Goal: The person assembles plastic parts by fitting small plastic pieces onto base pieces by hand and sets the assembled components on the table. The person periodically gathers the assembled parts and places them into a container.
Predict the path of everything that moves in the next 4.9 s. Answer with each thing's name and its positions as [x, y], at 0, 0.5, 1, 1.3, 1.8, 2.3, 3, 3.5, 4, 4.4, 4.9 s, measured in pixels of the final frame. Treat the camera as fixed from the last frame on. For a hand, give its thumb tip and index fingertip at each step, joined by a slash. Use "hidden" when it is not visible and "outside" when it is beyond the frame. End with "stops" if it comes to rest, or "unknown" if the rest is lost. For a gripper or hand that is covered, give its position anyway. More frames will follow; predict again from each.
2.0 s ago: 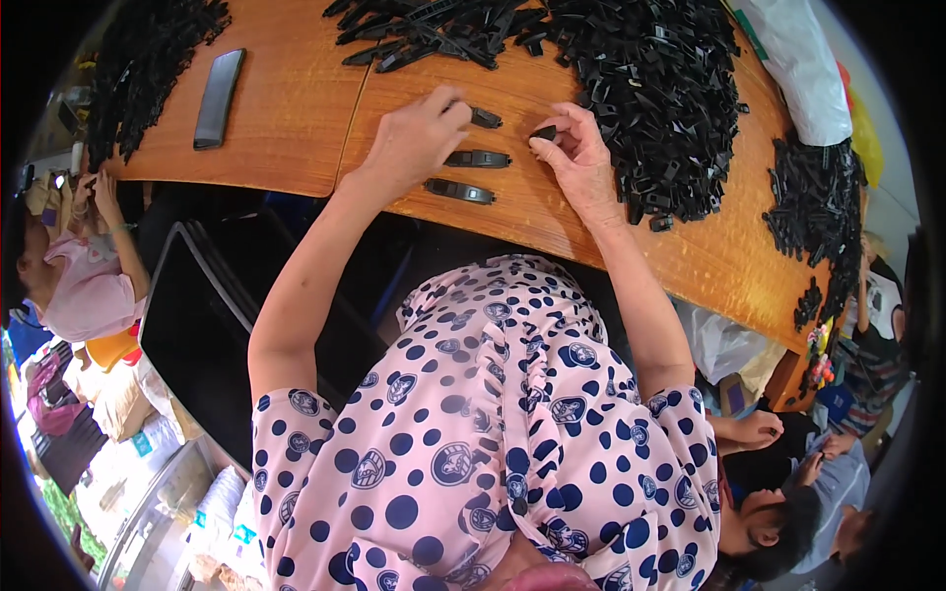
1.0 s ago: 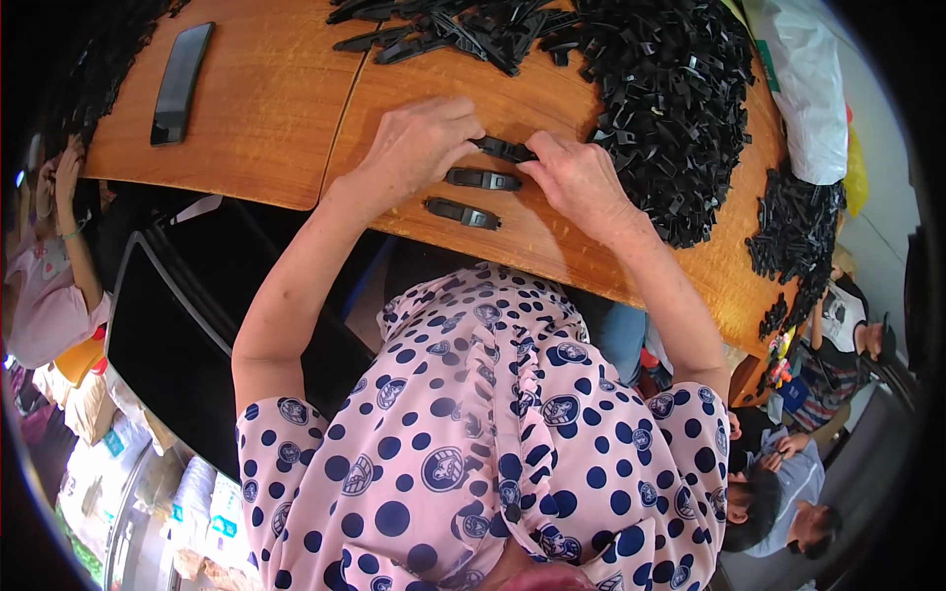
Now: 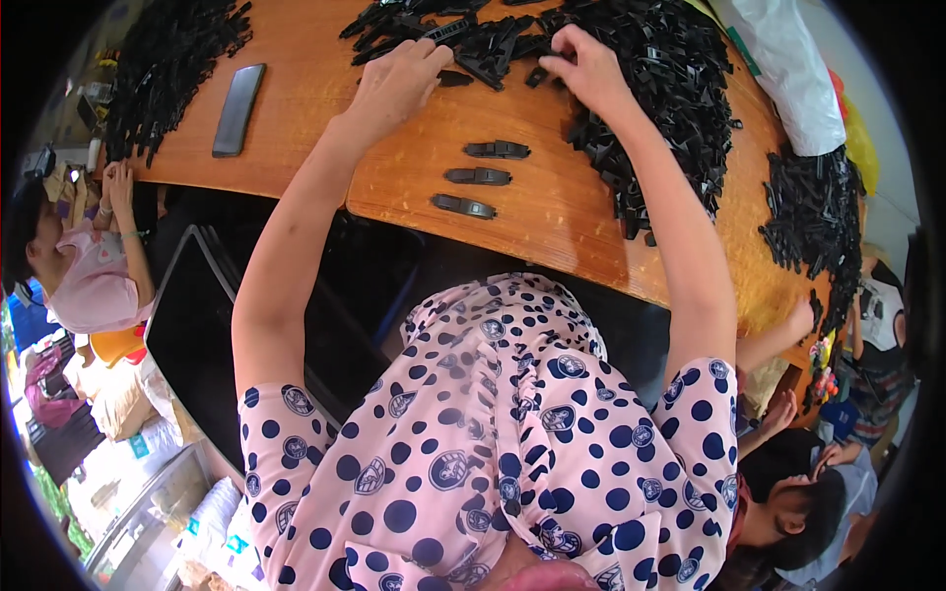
assembled black plastic clip: [464, 205] [464, 205] [464, 205] [464, 205] [464, 205] [414, 227] hidden hidden hidden hidden hidden
assembled black plastic clip: [479, 176] [479, 176] [479, 176] [479, 176] [479, 176] [415, 209] hidden hidden hidden hidden hidden
long black plastic base piece: [497, 149] [497, 149] [497, 149] [497, 149] [497, 149] [415, 195] hidden hidden hidden hidden hidden
long black plastic base piece: [449, 78] [480, 96] [480, 137] [484, 139] [473, 129] [407, 184] hidden hidden hidden hidden hidden
small black plastic piece: [538, 74] [531, 120] [523, 116] [508, 136] hidden hidden hidden hidden hidden hidden hidden
long black plastic base piece: hidden hidden [397, 89] [397, 89] [397, 89] [397, 89] [402, 87] [434, 117] [452, 146] stops
long black plastic base piece: hidden hidden [374, 80] [374, 80] [374, 80] [374, 80] [387, 75] [422, 104] [426, 117] stops
small black plastic piece: hidden [532, 79] [532, 79] [532, 79] [532, 79] [532, 79] [532, 81] [531, 73] [499, 171] [489, 158] [491, 151]
left hand: [435, 73]/[439, 63] [476, 98]/[480, 69] [460, 146]/[462, 123] [460, 142]/[456, 127] [456, 140]/[456, 123] [411, 236]/[398, 218] [375, 99]/[370, 76] [415, 133]/[418, 114] [435, 157]/[436, 139] [453, 155]/[447, 141] [447, 145]/[444, 133]
right hand: [539, 66]/[555, 55] [529, 128]/[531, 111] [523, 126]/[526, 110] [511, 144]/[514, 127] [483, 138]/[488, 120] [450, 219]/[416, 175] [550, 90]/[540, 74] [543, 80]/[537, 67] [492, 185]/[502, 174] [484, 174]/[503, 154] [485, 163]/[500, 151]

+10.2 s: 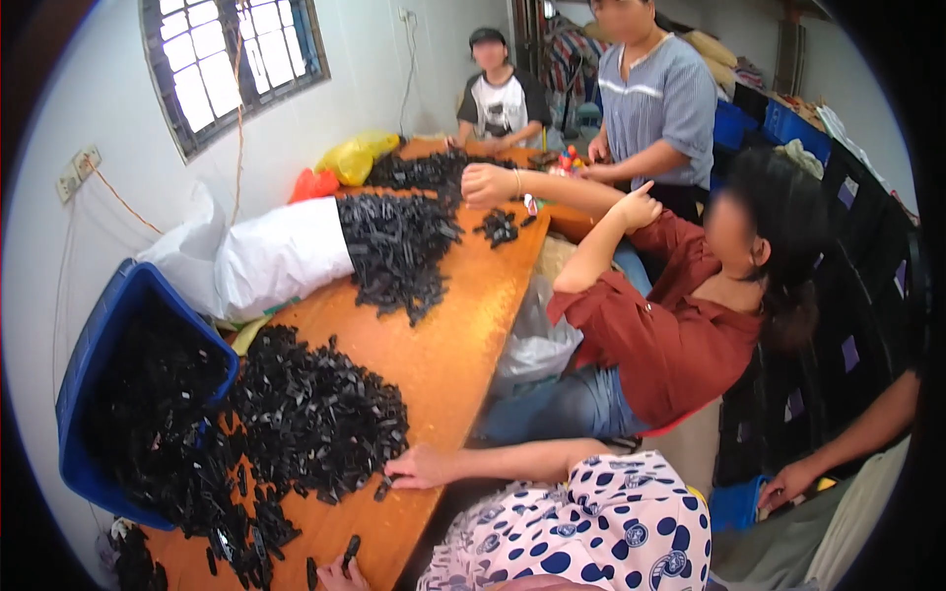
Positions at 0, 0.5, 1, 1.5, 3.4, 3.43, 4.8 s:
long black plastic base piece: [312, 573] [312, 573] [312, 573] [312, 573] [333, 551] stops
left hand: [355, 558]/[342, 556] [348, 561]/[339, 558] [347, 552]/[339, 551] [359, 559]/[349, 556] [342, 559]/[328, 553] [343, 557]/[330, 551] [329, 552]/[319, 547]
right hand: [395, 486]/[392, 474] [400, 491]/[393, 477] [394, 477]/[394, 469] [364, 536]/[356, 527] [338, 508]/[330, 503] [338, 507]/[329, 502] [334, 514]/[323, 511]

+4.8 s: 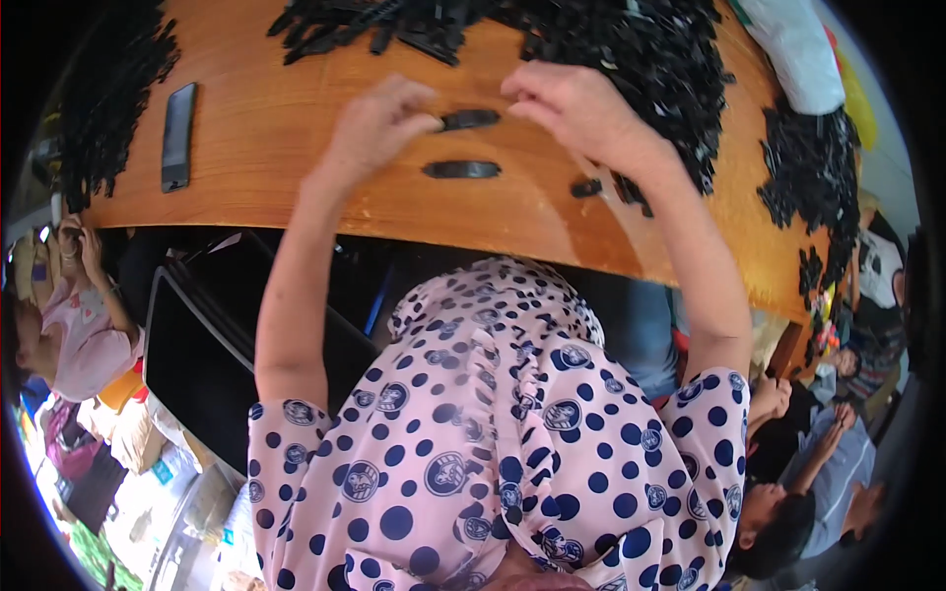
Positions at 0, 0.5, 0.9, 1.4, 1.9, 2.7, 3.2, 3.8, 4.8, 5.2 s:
long black plastic base piece: hidden [444, 80] [454, 89] [473, 102] [469, 97] [472, 119] stops
small black plastic piece: [587, 188] [554, 175] [529, 167] [501, 102] hidden hidden hidden hidden hidden hidden
long black plastic base piece: hidden hidden hidden hidden hidden [456, 92] [417, 97] [441, 93] [441, 97] [451, 85]
small black plastic piece: hidden hidden hidden hidden hidden hidden [514, 35] [472, 87] hidden hidden
left hand: [425, 113]/[424, 95] [408, 82]/[415, 72] [427, 96]/[424, 81] [451, 109]/[448, 94] [453, 109]/[451, 95] [444, 98]/[454, 80] [404, 110]/[395, 81] [423, 103]/[415, 89] [423, 106]/[411, 96] [447, 155]/[433, 110]
right hand: [519, 115]/[516, 95] [560, 191]/[550, 173] [535, 175]/[533, 156] [508, 113]/[514, 95] [488, 109]/[495, 91] [506, 34]/[502, 24] [511, 37]/[509, 32] [478, 95]/[485, 76] [461, 103]/[471, 85] [475, 84]/[466, 68]

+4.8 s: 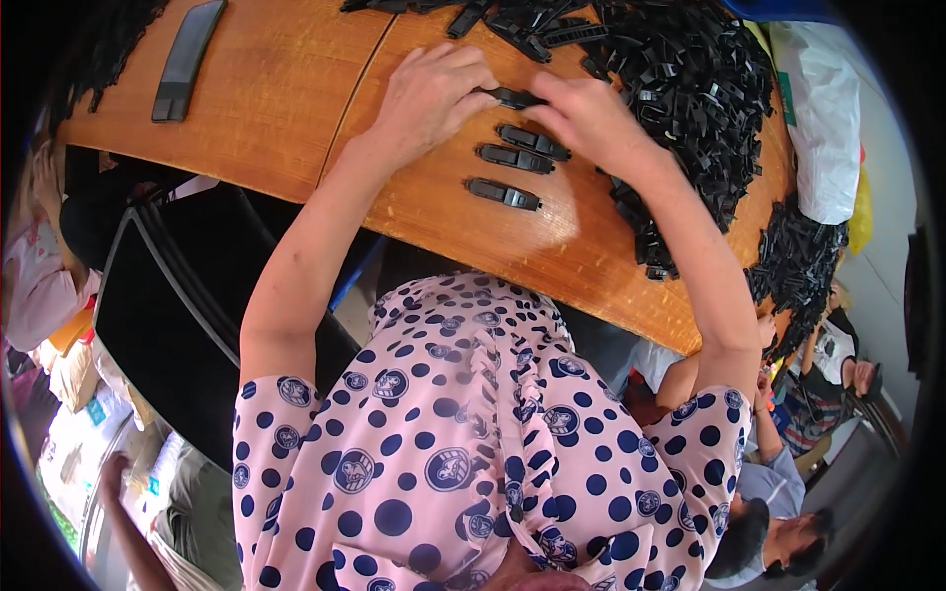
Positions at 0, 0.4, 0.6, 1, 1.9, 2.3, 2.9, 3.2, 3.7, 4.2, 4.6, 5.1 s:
long black plastic base piece: [503, 194] [503, 194] [476, 190] [296, 262] hidden hidden hidden hidden hidden hidden hidden hidden
long black plastic base piece: [516, 158] [516, 158] [479, 167] [293, 247] hidden hidden hidden hidden hidden hidden hidden hidden
long black plastic base piece: [534, 142] [534, 142] [481, 146] [290, 233] hidden hidden hidden hidden hidden hidden hidden hidden
long black plastic base piece: [511, 98] [520, 87] [483, 123] [288, 217] hidden hidden hidden hidden hidden hidden hidden hidden
handful of black plastic base pieces: hidden hidden hidden hidden [556, 23] [499, 25] [491, 13] [487, 6] [497, 18] [461, 47] stops
left hand: [490, 100]/[481, 85] [501, 159]/[507, 112] [467, 193]/[462, 179] [305, 266]/[291, 250] [560, 29]/[562, 5] outside [515, 30]/[509, 13] [535, 38]/[526, 31] [510, 43]/[509, 35] outside outside outside
right hand: [529, 112]/[545, 98] [546, 97]/[541, 76] [492, 147]/[480, 120] [317, 219]/[308, 198] [475, 141]/[475, 133] [475, 131]/[473, 126] [461, 128]/[458, 120] [501, 117]/[494, 112] [509, 85]/[503, 80] [485, 89]/[487, 83] stops

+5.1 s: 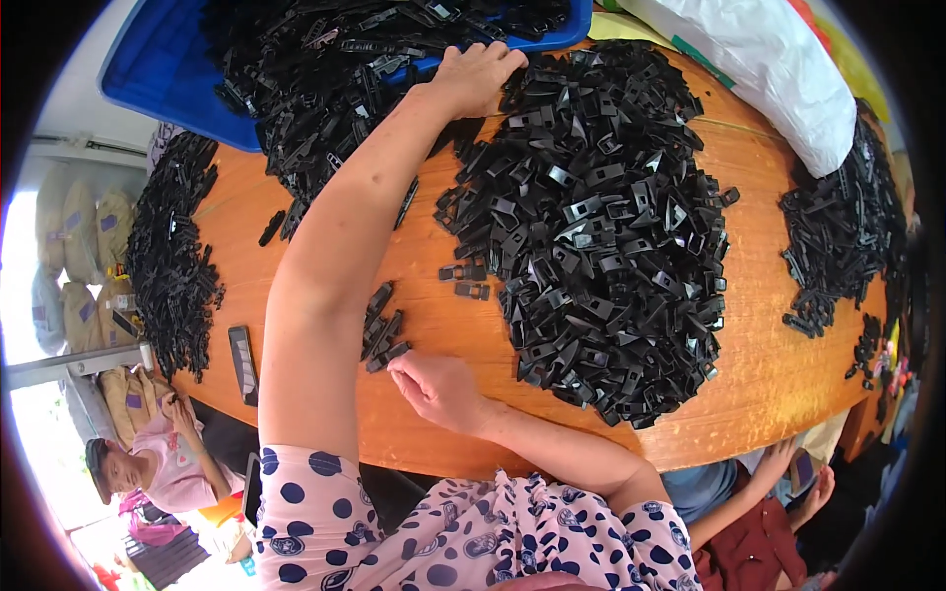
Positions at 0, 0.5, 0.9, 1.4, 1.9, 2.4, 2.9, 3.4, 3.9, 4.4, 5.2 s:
bunch of black plastic base pieces: [464, 127] [468, 130] [432, 197] [451, 257] [442, 281] [408, 274] [442, 264] [451, 273] hidden hidden [449, 296]
left hand: [480, 94]/[533, 67] [478, 90]/[508, 72] [422, 156]/[453, 133] [414, 243]/[444, 216] [441, 319]/[428, 304] [498, 241]/[485, 217] [439, 217]/[432, 210] [478, 306]/[470, 290] [461, 243]/[449, 231] [464, 236]/[451, 239] [466, 411]/[461, 406]
right hand: [397, 373]/[399, 369] [394, 370]/[397, 368] [396, 370]/[399, 369] [399, 350]/[400, 346] [570, 385]/[569, 381] [605, 342]/[608, 340] [628, 351]/[639, 357] [626, 357]/[639, 364] [587, 364]/[606, 371] [620, 361]/[640, 361] [580, 399]/[575, 388]

